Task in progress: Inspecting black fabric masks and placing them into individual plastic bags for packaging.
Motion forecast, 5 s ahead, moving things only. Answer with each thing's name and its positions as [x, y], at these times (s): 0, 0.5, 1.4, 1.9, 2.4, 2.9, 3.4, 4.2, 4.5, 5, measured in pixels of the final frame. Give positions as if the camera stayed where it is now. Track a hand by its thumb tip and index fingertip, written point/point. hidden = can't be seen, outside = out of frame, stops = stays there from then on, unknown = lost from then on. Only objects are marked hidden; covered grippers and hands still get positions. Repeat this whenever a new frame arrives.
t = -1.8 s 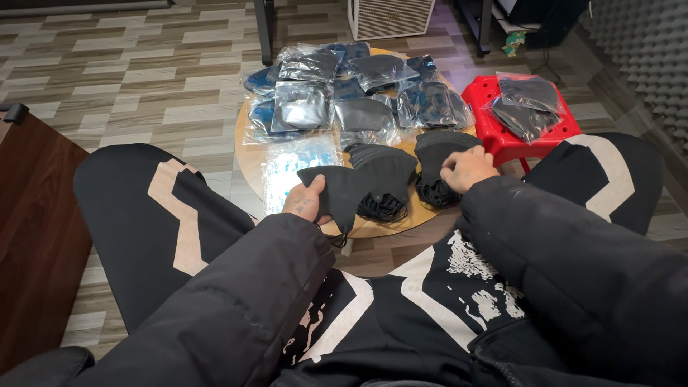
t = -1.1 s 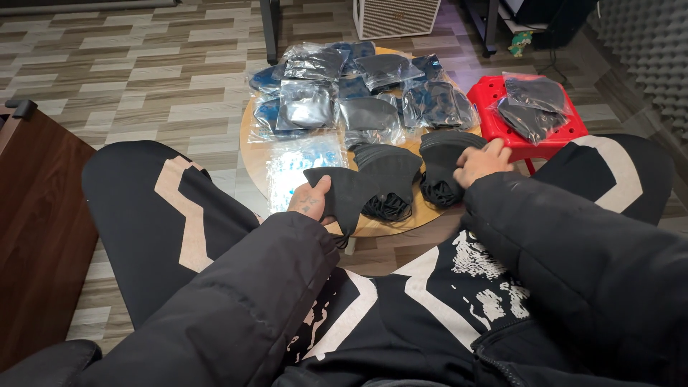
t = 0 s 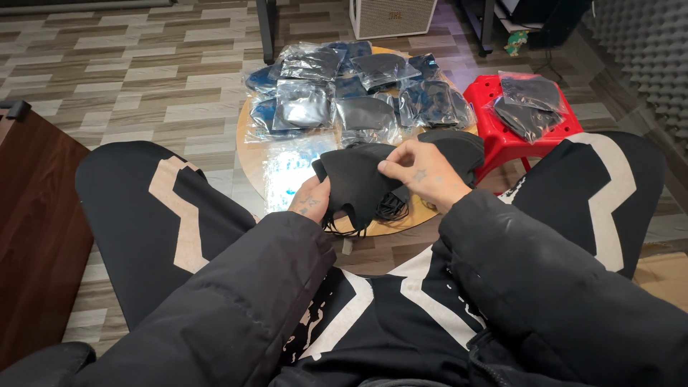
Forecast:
stack of black fabric masks: [334, 193] [351, 191] [360, 189] [340, 193] [340, 193] [341, 193] [339, 184] [358, 192] stops
black fabric mask: hidden hidden hidden [438, 155] [438, 155] [444, 154] [389, 179] [361, 188] stops
left hand: [342, 164]/[335, 176] [338, 154]/[335, 174] [348, 158]/[351, 167] [321, 180]/[316, 192] [325, 179]/[319, 190] [322, 179]/[315, 190] [333, 164]/[326, 173] [337, 159]/[331, 178] [321, 146]/[337, 141] [351, 156]/[352, 167]
right hand: [383, 168]/[388, 164] [379, 169]/[383, 166] [377, 163]/[374, 177] [441, 179]/[443, 171] [444, 176]/[445, 173] [467, 152]/[467, 142] [422, 157]/[414, 151] [381, 171]/[381, 174] [383, 168]/[376, 180] [376, 162]/[371, 174]

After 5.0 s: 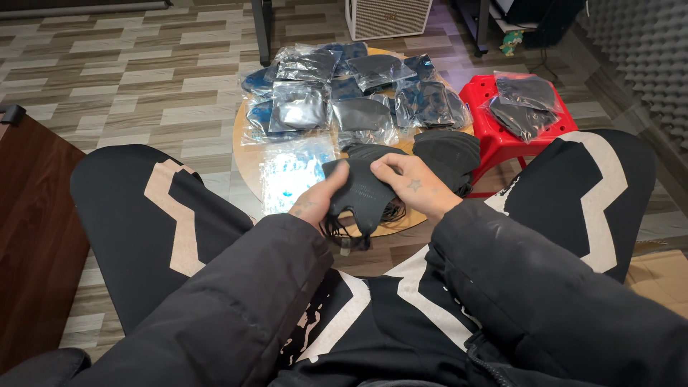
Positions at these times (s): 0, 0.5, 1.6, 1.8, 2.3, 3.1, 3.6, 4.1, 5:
stack of black fabric masks: [359, 191] [337, 191] [339, 187] [334, 187] [352, 197] [360, 187] [360, 189] [341, 192] [343, 193]
black fabric mask: hidden [436, 155] [435, 175] [372, 193] [359, 190] [361, 185] [361, 187] hidden hidden
left hand: [349, 158]/[350, 169] [324, 177]/[321, 187] [327, 167]/[323, 177] [330, 167]/[328, 174] [339, 158]/[333, 173] [323, 151]/[340, 145] [348, 169]/[345, 177] [317, 182]/[310, 187] [329, 177]/[320, 183]
right hand: [374, 164]/[369, 176] [441, 178]/[442, 169] [455, 153]/[448, 146] [396, 175]/[391, 169] [382, 172]/[385, 169] [377, 165]/[369, 180] [380, 156]/[379, 164] [443, 179]/[445, 170] [459, 156]/[460, 153]

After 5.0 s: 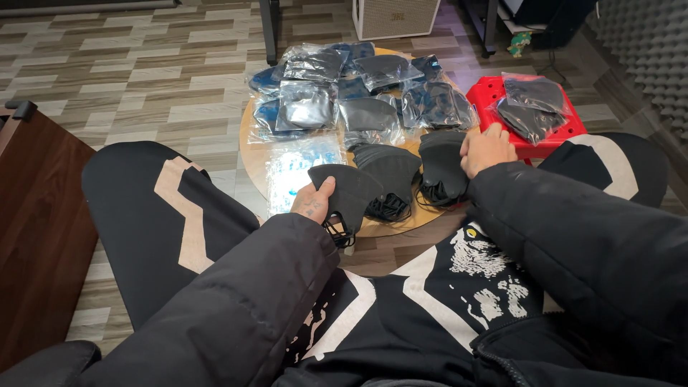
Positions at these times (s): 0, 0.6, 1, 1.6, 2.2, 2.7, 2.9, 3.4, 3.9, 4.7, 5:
stack of black fabric masks: [347, 192] [347, 192] [346, 188] [343, 193] [367, 188] [368, 188] [370, 188] [345, 189] stops
black fabric mask: [444, 159] [454, 152] [459, 141] [371, 189] [368, 186] [369, 186] [371, 186] hidden hidden hidden hidden
black fabric mask: hidden hidden hidden hidden hidden hidden hidden [441, 155] [441, 155] [451, 155] [465, 145]
left hand: [334, 177]/[325, 182] [333, 177]/[323, 182] [330, 174]/[320, 179] [355, 160]/[347, 166] [333, 149]/[346, 151] [332, 149]/[352, 147] [364, 163]/[365, 171] [324, 178]/[317, 182] [332, 175]/[323, 180] stops
right hand: [464, 157]/[465, 154] [483, 139]/[479, 131] [492, 123]/[486, 119] [388, 170]/[391, 168] [386, 162]/[379, 173] [384, 160]/[374, 177] [384, 155]/[382, 173] [449, 175]/[454, 168] [451, 181]/[452, 171] [481, 150]/[481, 137] [495, 123]/[491, 117]

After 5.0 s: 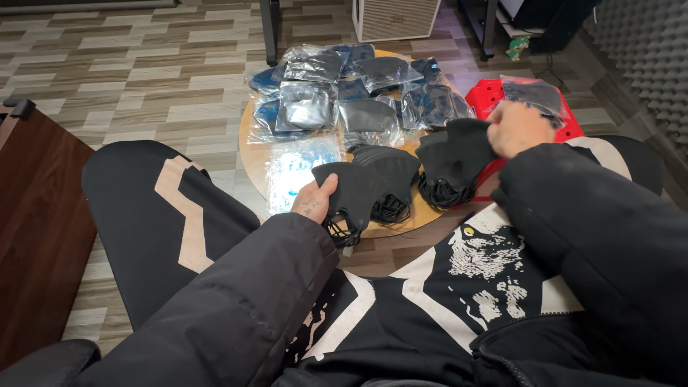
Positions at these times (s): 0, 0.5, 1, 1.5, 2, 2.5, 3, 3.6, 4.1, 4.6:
stack of black fabric masks: [348, 190] [344, 194] [363, 195] [368, 191] [367, 192] [353, 192] [346, 193] stops
black fabric mask: [464, 148] [373, 194] [368, 192] [369, 189] [368, 189] hidden hidden hidden hidden hidden
black fabric mask: hidden hidden hidden hidden hidden hidden [440, 159] [440, 159] [450, 159] [472, 149]
left hand: [334, 175]/[325, 179] [348, 170]/[342, 174] [339, 158]/[347, 176] [330, 151]/[349, 147] [330, 159]/[350, 156] [333, 177]/[327, 185] [338, 180]/[327, 183] [340, 181]/[328, 183] [332, 184]/[322, 187] [337, 177]/[329, 181]
right hand: [495, 127]/[490, 122] [391, 176]/[391, 171] [382, 179]/[387, 172] [386, 165]/[381, 184] [383, 166]/[375, 182] [405, 163]/[410, 172] [449, 180]/[452, 173] [452, 174]/[458, 166] [480, 150]/[481, 135] [507, 126]/[497, 121]

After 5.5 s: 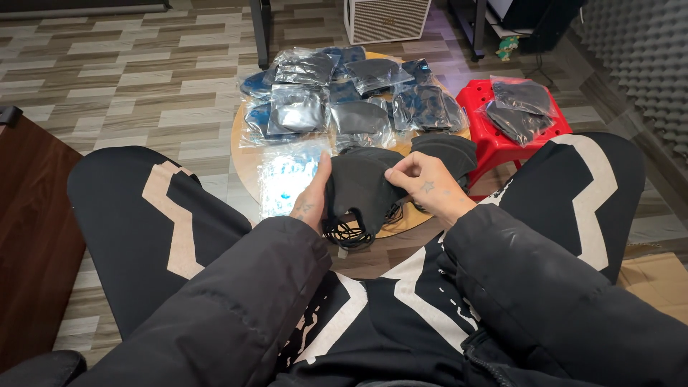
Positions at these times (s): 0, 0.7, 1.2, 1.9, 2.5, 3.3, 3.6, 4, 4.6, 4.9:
stack of black fabric masks: [353, 193] [361, 188] [360, 194] [345, 194] [346, 195] [341, 198] [352, 196] [359, 187] [358, 186] [339, 191]
black fabric mask: hidden hidden hidden [432, 157] [450, 158] [362, 194] [362, 191] [360, 184] [359, 184] hidden
left hand: [342, 150]/[345, 172] [324, 151]/[343, 145] [352, 167]/[348, 176] [335, 178]/[328, 184] [336, 176]/[329, 182] [347, 171]/[342, 172] [347, 151]/[341, 173] [323, 149]/[337, 144] [338, 155]/[347, 160] [320, 179]/[313, 185]
right hand: [388, 175]/[393, 174] [376, 166]/[368, 181] [372, 162]/[370, 174] [438, 178]/[440, 169] [477, 143]/[471, 133] [375, 174]/[380, 169] [376, 170]/[383, 164] [377, 162]/[379, 185] [374, 156]/[375, 175] [411, 153]/[415, 156]

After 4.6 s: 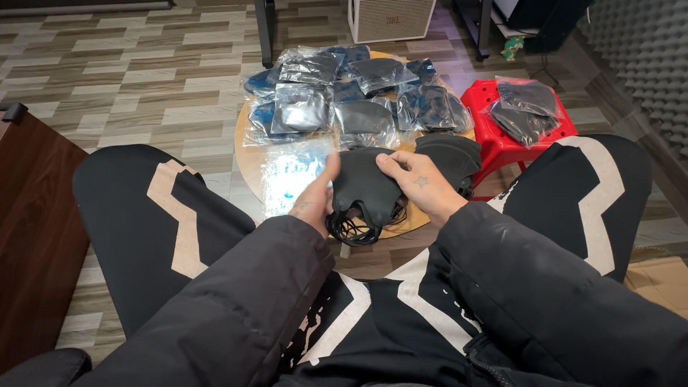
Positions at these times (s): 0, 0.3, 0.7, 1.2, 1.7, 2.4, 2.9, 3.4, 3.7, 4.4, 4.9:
stack of black fabric masks: [362, 187] [342, 192] [342, 191] [344, 193] [345, 194] [344, 188] [343, 196] [361, 190] [363, 186] [363, 197] [345, 193]
black fabric mask: hidden hidden [436, 157] [436, 157] [442, 159] [455, 148] [364, 190] [365, 187] [364, 183] [364, 195] hidden
left hand: [343, 156]/[351, 161] [324, 180]/[316, 185] [329, 179]/[318, 183] [331, 180]/[319, 183] [331, 180]/[318, 183] [326, 178]/[316, 181] [350, 167]/[342, 169] [349, 161]/[347, 176] [321, 151]/[339, 145] [361, 168]/[350, 183] [327, 178]/[316, 188]
right hand: [379, 158]/[379, 176] [415, 154]/[420, 158] [444, 178]/[445, 168] [452, 165]/[456, 160] [468, 149]/[464, 143] [478, 121]/[472, 123] [378, 173]/[383, 165] [379, 167]/[379, 171] [382, 163]/[376, 181] [375, 165]/[373, 177] [445, 167]/[451, 161]

